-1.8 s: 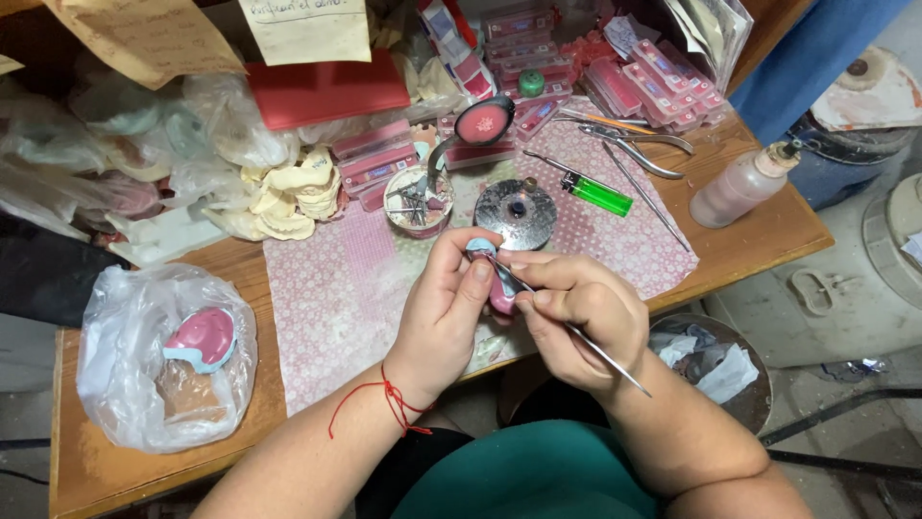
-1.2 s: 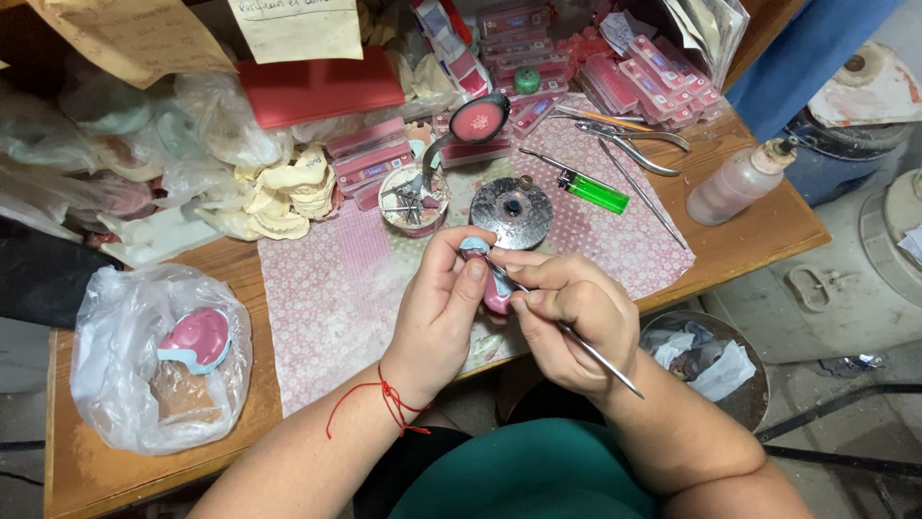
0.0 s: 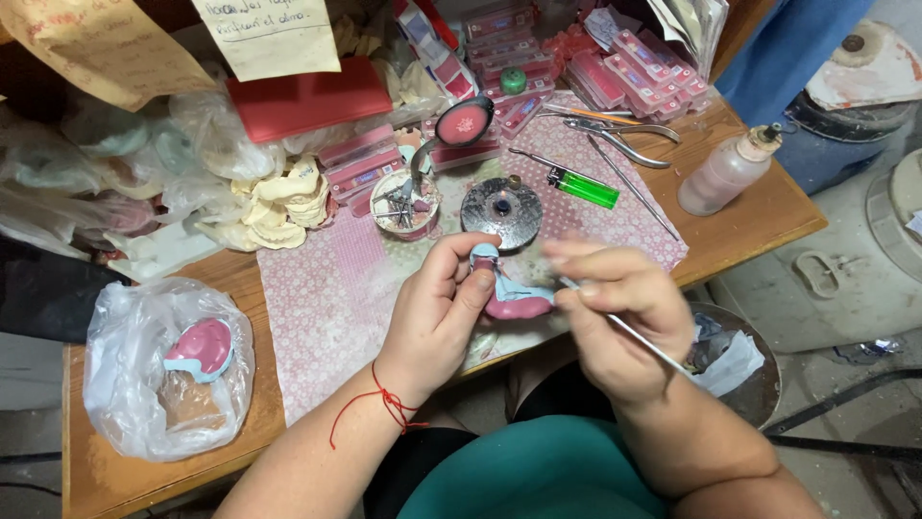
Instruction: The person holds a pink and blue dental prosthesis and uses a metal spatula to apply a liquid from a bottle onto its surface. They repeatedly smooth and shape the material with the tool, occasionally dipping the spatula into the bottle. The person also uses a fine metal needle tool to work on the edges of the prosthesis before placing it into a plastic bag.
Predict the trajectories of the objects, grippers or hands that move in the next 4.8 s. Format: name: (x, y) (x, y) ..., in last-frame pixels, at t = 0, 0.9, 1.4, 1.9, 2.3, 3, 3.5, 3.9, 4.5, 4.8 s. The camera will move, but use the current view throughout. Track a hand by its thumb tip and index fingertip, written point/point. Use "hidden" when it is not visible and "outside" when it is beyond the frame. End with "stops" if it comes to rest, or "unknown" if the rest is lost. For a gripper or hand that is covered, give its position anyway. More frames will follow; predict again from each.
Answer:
U-shaped pink and blue dental model: (507, 297) (473, 272) (400, 230) (425, 234) (465, 315) (439, 317) (438, 308) stops
flat metal scalpel: (631, 332) (738, 330) (619, 407) (696, 326) (770, 324) (608, 237) stops
thin metal wax spatula: (634, 189) (634, 189) (634, 189) (634, 189) (634, 189) (634, 189) (634, 189) (634, 189) (622, 174) (625, 151)
left hand: (479, 272)/(491, 244) (444, 257)/(442, 228) (363, 219)/(363, 195) (398, 226)/(380, 205) (454, 307)/(439, 282) (430, 301)/(409, 287) (419, 299)/(396, 267) (418, 297)/(398, 269) (457, 341)/(408, 258) (458, 335)/(411, 270)
right hand: (558, 294)/(581, 298) (691, 279)/(718, 287) (568, 356)/(563, 354) (651, 310)/(717, 276) (771, 339)/(783, 283) (722, 201)/(803, 191) (740, 161)/(749, 171) (695, 242)/(714, 194) (653, 193)/(656, 184) (673, 196)/(641, 166)

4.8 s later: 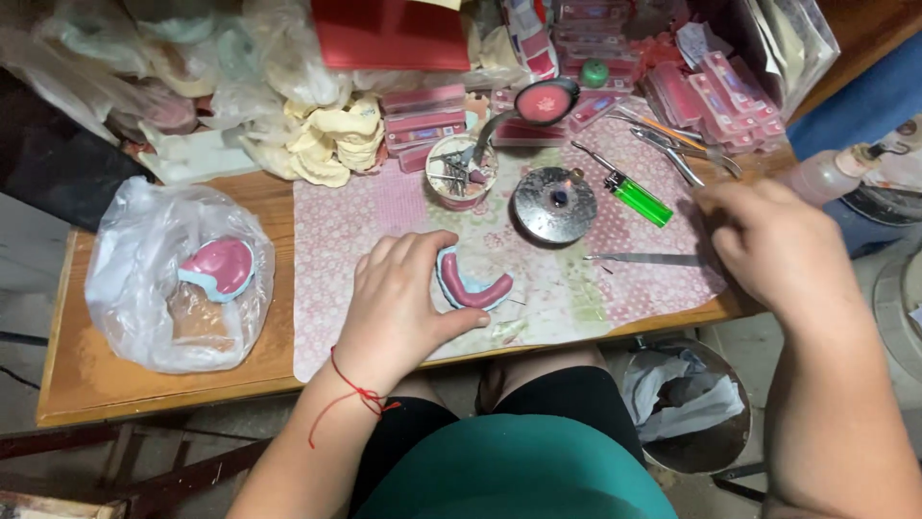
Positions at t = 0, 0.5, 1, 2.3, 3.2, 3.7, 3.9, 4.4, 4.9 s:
thin metal wax spatula: (691, 179) (672, 215) (676, 226) (656, 233) (671, 240) stops
left hand: (484, 322)/(453, 245) (487, 337)/(456, 240) (479, 332)/(455, 228) (471, 324)/(468, 275) (453, 318)/(462, 279) (456, 318)/(463, 286) (457, 317)/(462, 293) stops
right hand: (729, 235)/(703, 198) (665, 200)/(638, 196) (664, 205)/(639, 201) (645, 216)/(624, 209) stops

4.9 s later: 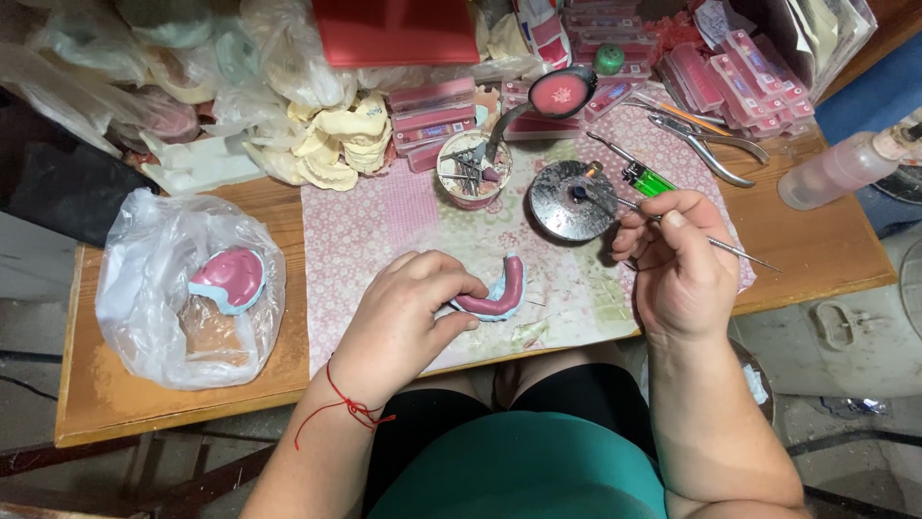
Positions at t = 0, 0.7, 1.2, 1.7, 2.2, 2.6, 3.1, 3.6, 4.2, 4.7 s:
thin metal wax spatula: (694, 234) (619, 309) (623, 320) (657, 283) (676, 244) (668, 249) (624, 324) (614, 347) (588, 363) (645, 324)
right hand: (668, 215)/(650, 205) (566, 294)/(548, 288) (572, 304)/(557, 307) (609, 269)/(578, 270) (645, 222)/(623, 202) (637, 229)/(618, 201) (575, 308)/(550, 304) (571, 329)/(549, 329) (535, 339)/(518, 343) (609, 313)/(578, 314)

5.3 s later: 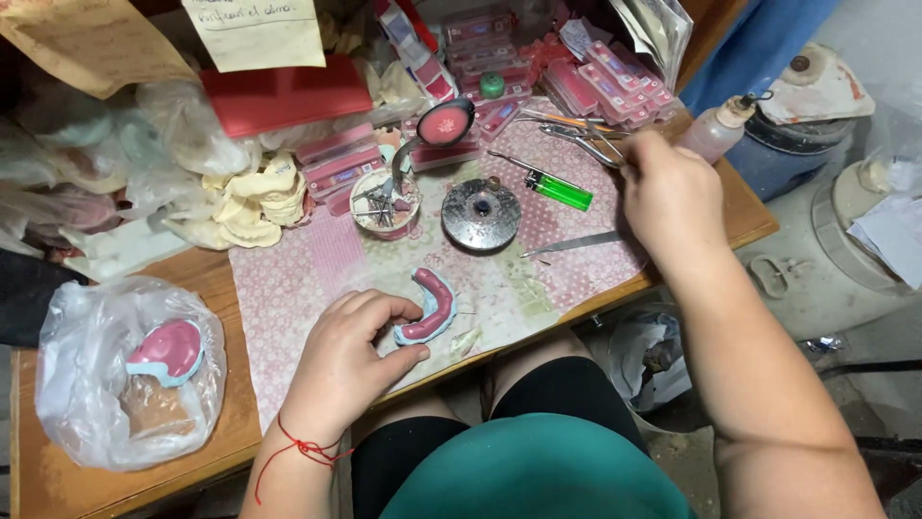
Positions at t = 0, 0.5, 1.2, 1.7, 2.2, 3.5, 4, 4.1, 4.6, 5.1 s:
U-shaped pink and blue dental model: (432, 313) (432, 314) (395, 337) (164, 375) (162, 394) (169, 393) (164, 395) stops
thin metal wax spatula: (617, 150) (595, 144) hidden hidden hidden (634, 169) stops
rounded pink dental plate: (169, 347) (169, 347) (169, 347) (169, 347) (169, 347) (169, 347) (176, 328) (173, 327) (311, 331) hidden
left hand: (426, 354)/(415, 322) (432, 359)/(416, 323) (398, 383)/(379, 362) (172, 428)/(144, 408) (151, 445)/(145, 425) (165, 372)/(147, 343) (207, 347)/(161, 351) (206, 345)/(158, 340) (345, 357)/(280, 343) (396, 206)/(401, 192)
right hand: (629, 167)/(629, 151) (623, 168)/(615, 158) (573, 216)/(569, 207) unknown

